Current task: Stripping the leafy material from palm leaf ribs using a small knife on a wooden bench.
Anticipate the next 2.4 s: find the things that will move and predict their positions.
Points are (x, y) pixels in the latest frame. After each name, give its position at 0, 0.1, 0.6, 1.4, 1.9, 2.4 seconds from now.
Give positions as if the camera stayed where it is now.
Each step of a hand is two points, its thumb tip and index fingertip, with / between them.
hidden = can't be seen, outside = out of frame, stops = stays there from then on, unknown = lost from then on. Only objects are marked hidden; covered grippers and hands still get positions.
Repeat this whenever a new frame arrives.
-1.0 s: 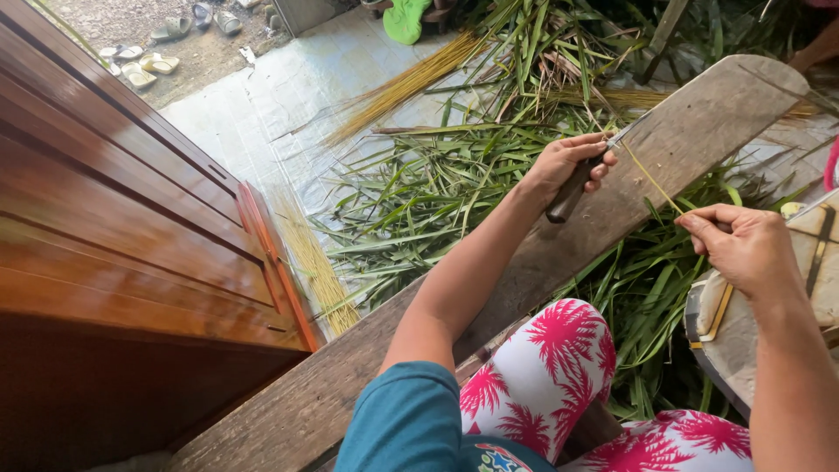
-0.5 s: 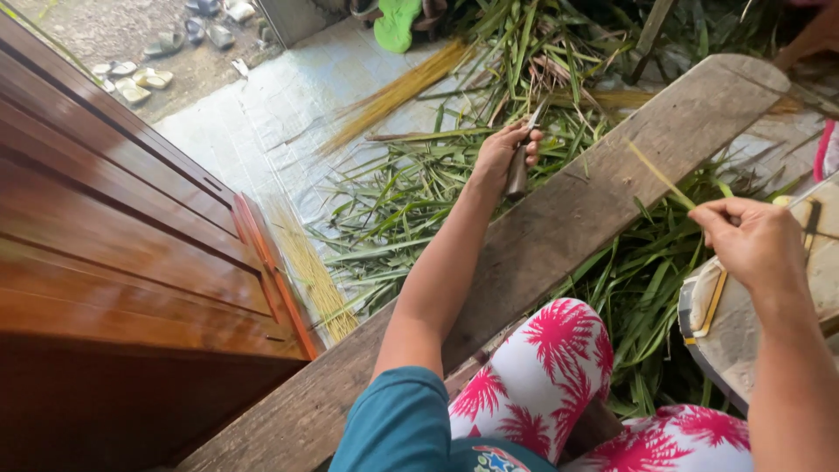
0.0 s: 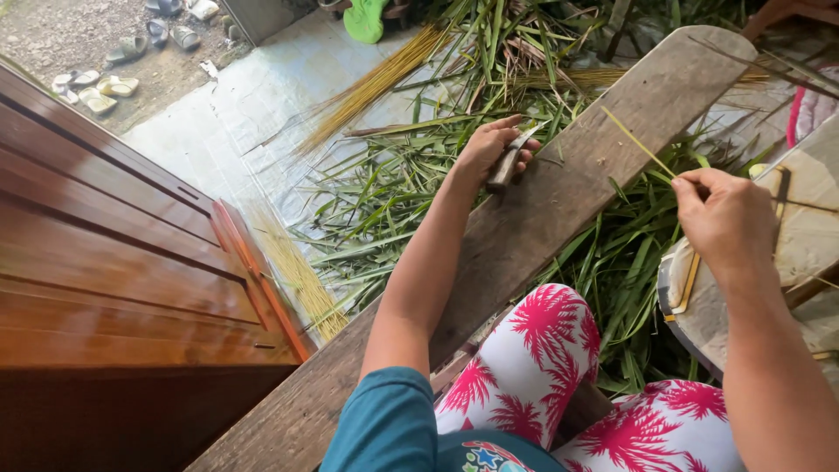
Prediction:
small knife with dark wooden handle: (511, 155) (512, 156) (532, 161) (500, 151) (496, 161) (500, 175)
thin yellow-green palm leaf rib: (675, 177) (665, 180) (704, 166) (713, 168) (721, 168) (724, 165)
left hand: (518, 133)/(520, 117) (520, 137)/(521, 118) (544, 145)/(549, 114) (523, 116)/(532, 124) (525, 116)/(519, 137) (535, 137)/(530, 148)
right hand: (680, 182)/(680, 181) (661, 188)/(663, 181) (706, 168)/(705, 166) (715, 171)/(714, 172) (721, 169)/(722, 167) (725, 166)/(725, 165)

